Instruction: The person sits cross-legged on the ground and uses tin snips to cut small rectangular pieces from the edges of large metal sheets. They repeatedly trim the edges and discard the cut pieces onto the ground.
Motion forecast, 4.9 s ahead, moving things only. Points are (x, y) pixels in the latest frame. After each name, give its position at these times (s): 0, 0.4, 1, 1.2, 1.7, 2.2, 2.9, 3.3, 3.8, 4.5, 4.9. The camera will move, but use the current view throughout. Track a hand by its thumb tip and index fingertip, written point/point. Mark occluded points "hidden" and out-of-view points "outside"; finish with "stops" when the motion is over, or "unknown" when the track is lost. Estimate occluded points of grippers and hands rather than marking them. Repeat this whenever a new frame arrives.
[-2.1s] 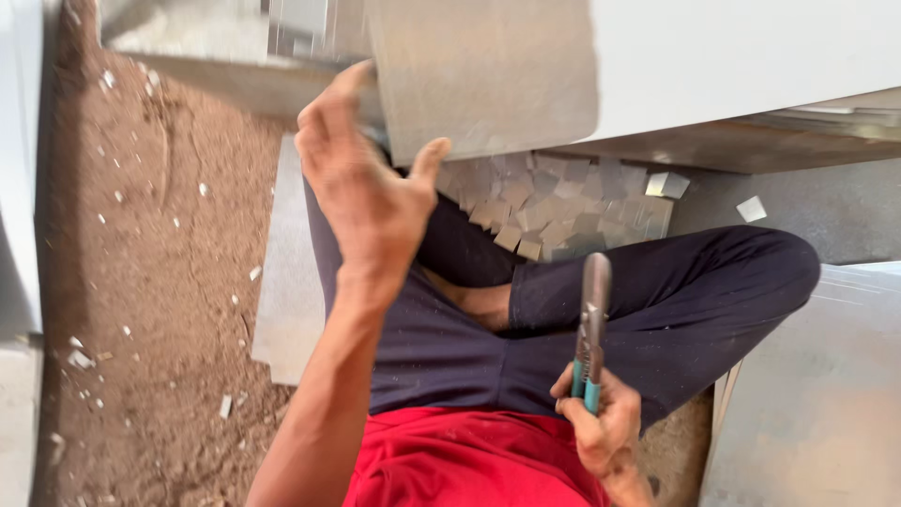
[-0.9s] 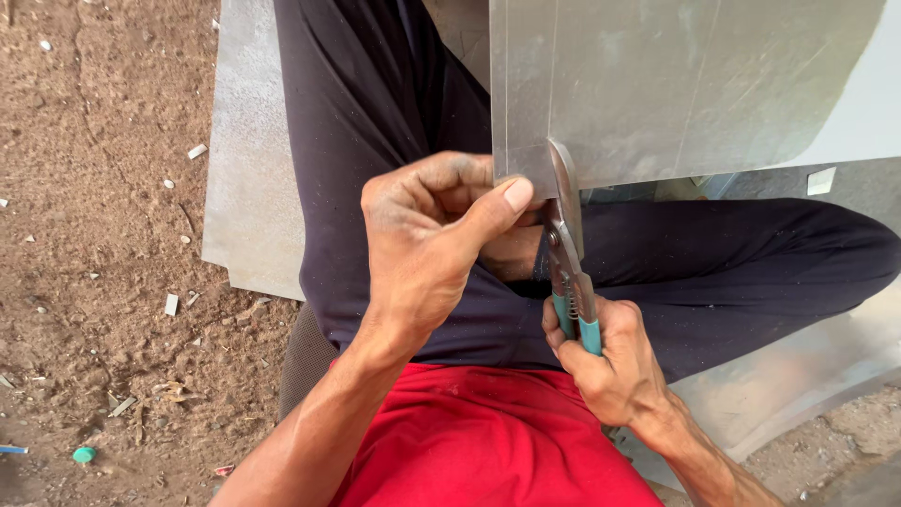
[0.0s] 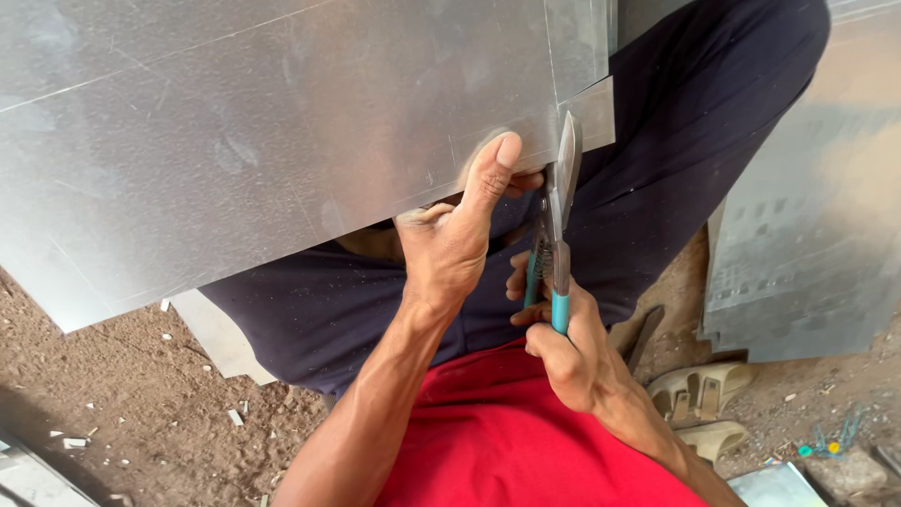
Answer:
tin snips with teal handles: (555, 225) (565, 216) (560, 256) (581, 244) (464, 242) (474, 226) (569, 222) (575, 206) (586, 205) (679, 211) (539, 241)
metal sheet, grey with a bare shiny end: (296, 127) (314, 131) (238, 140) (208, 155) (438, 68) (432, 76) (275, 114) (317, 114) (327, 111) (230, 131) (196, 137)
left hand: (510, 155)/(513, 139) (521, 157)/(522, 142) (482, 257)/(445, 218) outside (330, 214)/(352, 197) (342, 219)/(361, 209) (504, 132)/(513, 116) (538, 135)/(539, 113) (559, 122)/(550, 101) (631, 89)/(622, 92) outside
right hand: (536, 333)/(514, 265) (542, 309)/(530, 301) (573, 313)/(564, 301) (566, 327)/(553, 320) (490, 352)/(456, 293) (500, 325)/(494, 316) (550, 328)/(526, 270) (550, 318)/(528, 254) (547, 283)/(552, 266) (620, 304)/(606, 280) (550, 325)/(542, 321)

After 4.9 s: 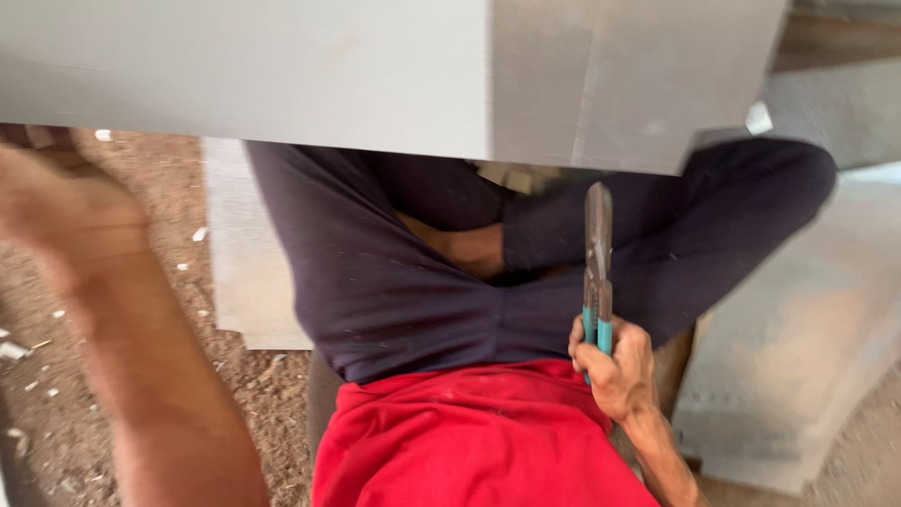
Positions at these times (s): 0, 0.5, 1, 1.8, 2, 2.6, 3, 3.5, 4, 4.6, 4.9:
tin snips with teal handles: (598, 270) (518, 247) (515, 216) (642, 266) (634, 252) (641, 235) (662, 269) (620, 268) (537, 225) (546, 236) (619, 275)
metal sheet, grey with a bare shiny end: (387, 77) (644, 48) (635, 78) (397, 111) (405, 115) (407, 123) (377, 97) (551, 98) (684, 96) (679, 112) (497, 88)
left hand: (46, 80)/(79, 94) (418, 154)/(431, 141) (420, 153)/(433, 151) (611, 170)/(608, 163) (640, 173)/(634, 164) (651, 164)/(645, 154) (681, 150)/(649, 161) (345, 109)/(345, 93) (480, 157)/(483, 153) (491, 49)/(483, 106) (546, 116)/(561, 139)
right hand: (590, 348)/(580, 345) (529, 346)/(492, 300) (527, 303)/(508, 292) (606, 349)/(582, 299) (602, 336)/(578, 284) (606, 299)/(592, 301) (639, 323)/(630, 313) (606, 339)/(589, 335) (533, 326)/(508, 266) (548, 315)/(541, 318) (604, 347)/(590, 300)

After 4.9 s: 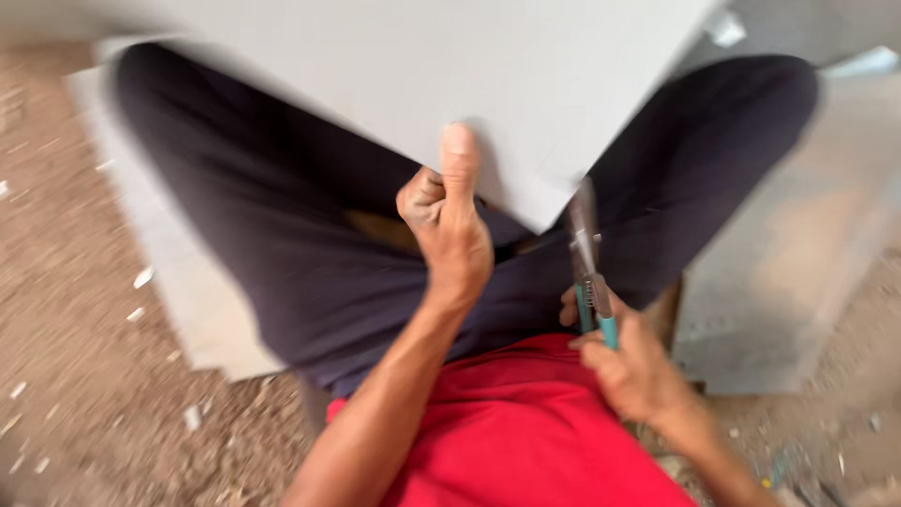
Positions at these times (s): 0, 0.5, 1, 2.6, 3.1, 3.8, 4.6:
tin snips with teal handles: (587, 265) (612, 218) (622, 219) (614, 230) (561, 221) (464, 169) (585, 201)
metal sheet, grey with a bare shiny end: (436, 70) (357, 109) (371, 103) (819, 252) stops
left hand: (477, 123)/(499, 143) (599, 153)/(589, 139) (614, 152)/(608, 140) outside (327, 83)/(335, 83) (350, 122)/(361, 112) (433, 62)/(453, 126)
right hand: (581, 342)/(563, 293) (577, 317)/(556, 255) (575, 292)/(572, 284) (579, 304)/(561, 289) (559, 296)/(540, 286) (491, 278)/(455, 225) (595, 283)/(555, 236)

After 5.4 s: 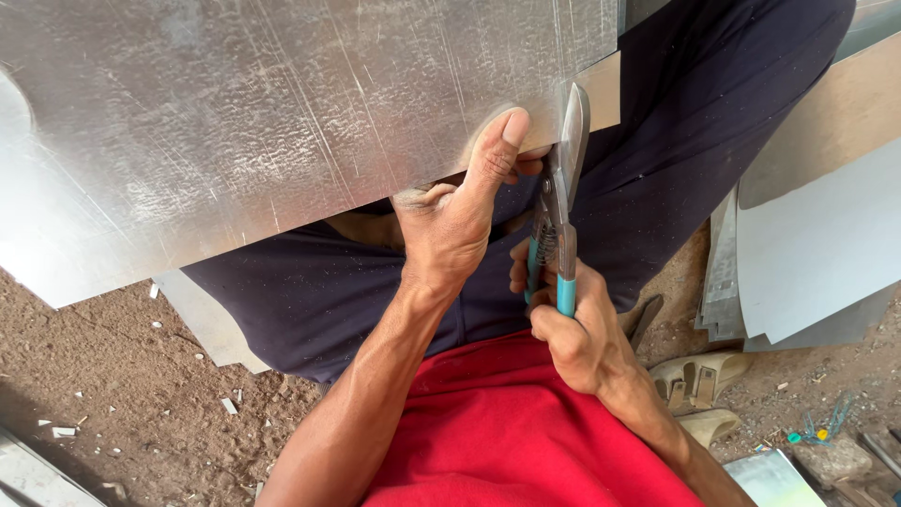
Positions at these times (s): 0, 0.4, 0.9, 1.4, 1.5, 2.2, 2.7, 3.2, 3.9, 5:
tin snips with teal handles: (559, 204) (558, 199) (561, 215) (472, 247) (454, 234) (455, 220) (591, 231) (578, 190) (595, 194) (397, 203)
scratched shiny metal sheet: (303, 120) (289, 104) (233, 116) (446, 49) (430, 64) (398, 83) (274, 77) (318, 112) (264, 102) (327, 46)
left hand: (518, 137)/(518, 120) (493, 119)/(488, 101) (295, 162)/(294, 121) (319, 204)/(329, 186) (319, 201)/(329, 183) (288, 156)/(304, 170) (474, 128)/(487, 127) (542, 129)/(543, 108) (474, 177)/(465, 144) (257, 176)/(268, 157)
right hand: (547, 317)/(522, 270) (545, 279)/(540, 276) (568, 298)/(556, 291) (494, 355)/(463, 299) (480, 348)/(447, 286) (475, 311)/(474, 309) (574, 329)/(541, 271) (564, 302)/(542, 263) (582, 297)/(573, 290) (426, 315)/(395, 264)

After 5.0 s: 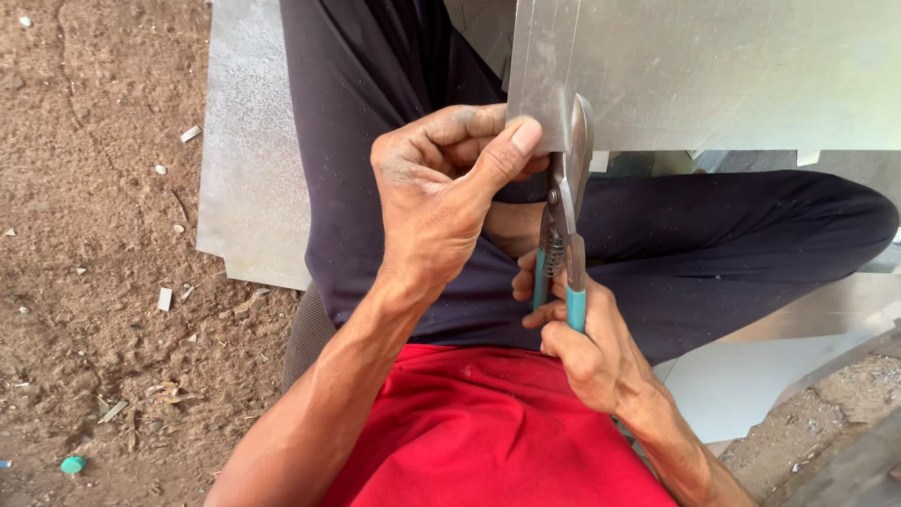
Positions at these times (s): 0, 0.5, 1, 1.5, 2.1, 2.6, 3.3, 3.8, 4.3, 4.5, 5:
tin snips with teal handles: (565, 218) (573, 226) (682, 271) (683, 253) (649, 267) (598, 251) (590, 234) (682, 296) (689, 261) (693, 265) (681, 282)
scratched shiny metal sheet: (704, 76) (731, 97) (532, 61) (539, 81) (514, 48) (745, 101) (749, 112) (544, 56) (546, 69) (565, 73) outside
left hand: (516, 139)/(518, 125) outside/(549, 46) (739, 183)/(725, 168) (732, 194)/(722, 176) (608, 129)/(590, 100) (556, 161)/(559, 149) (636, 25)/(595, 91) (723, 194)/(713, 192) (726, 201)/(721, 188) (743, 209)/(732, 197) (715, 216)/(693, 190)
right hand: (552, 333)/(523, 270) (569, 323)/(558, 316) (640, 353)/(619, 289) (637, 331)/(620, 314) (633, 336)/(621, 330) (589, 356)/(554, 297) (587, 324)/(570, 311) (643, 365)/(623, 306) (654, 341)/(633, 303) (654, 326)/(635, 311) (655, 347)/(644, 339)

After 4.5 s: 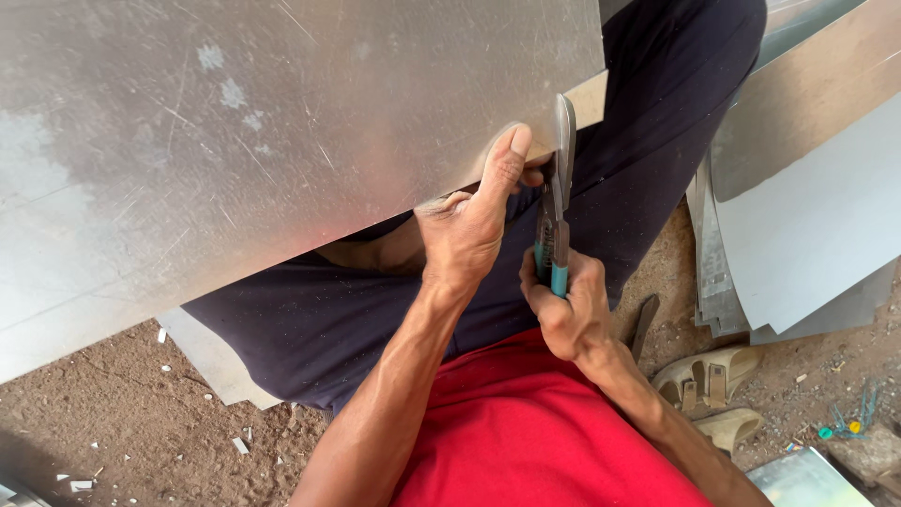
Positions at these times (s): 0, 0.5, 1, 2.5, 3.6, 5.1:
tin snips with teal handles: (556, 200) (564, 219) hidden (447, 225) (386, 187) (548, 192)
scratched shiny metal sheet: (289, 138) (218, 94) (435, 38) (790, 153) stops
plain light grey metal sheet: hidden hidden hidden outside (125, 56) (205, 97)
left hand: (513, 147)/(513, 133) (488, 172)/(476, 149) (571, 277)/(560, 266) (189, 218)/(200, 193) outside/(100, 168) (468, 62)/(445, 79)
right hand: (542, 285)/(531, 274) (571, 297)/(562, 292) (512, 290)/(511, 285) (497, 305)/(466, 286) (449, 268)/(438, 261) (562, 253)/(561, 248)

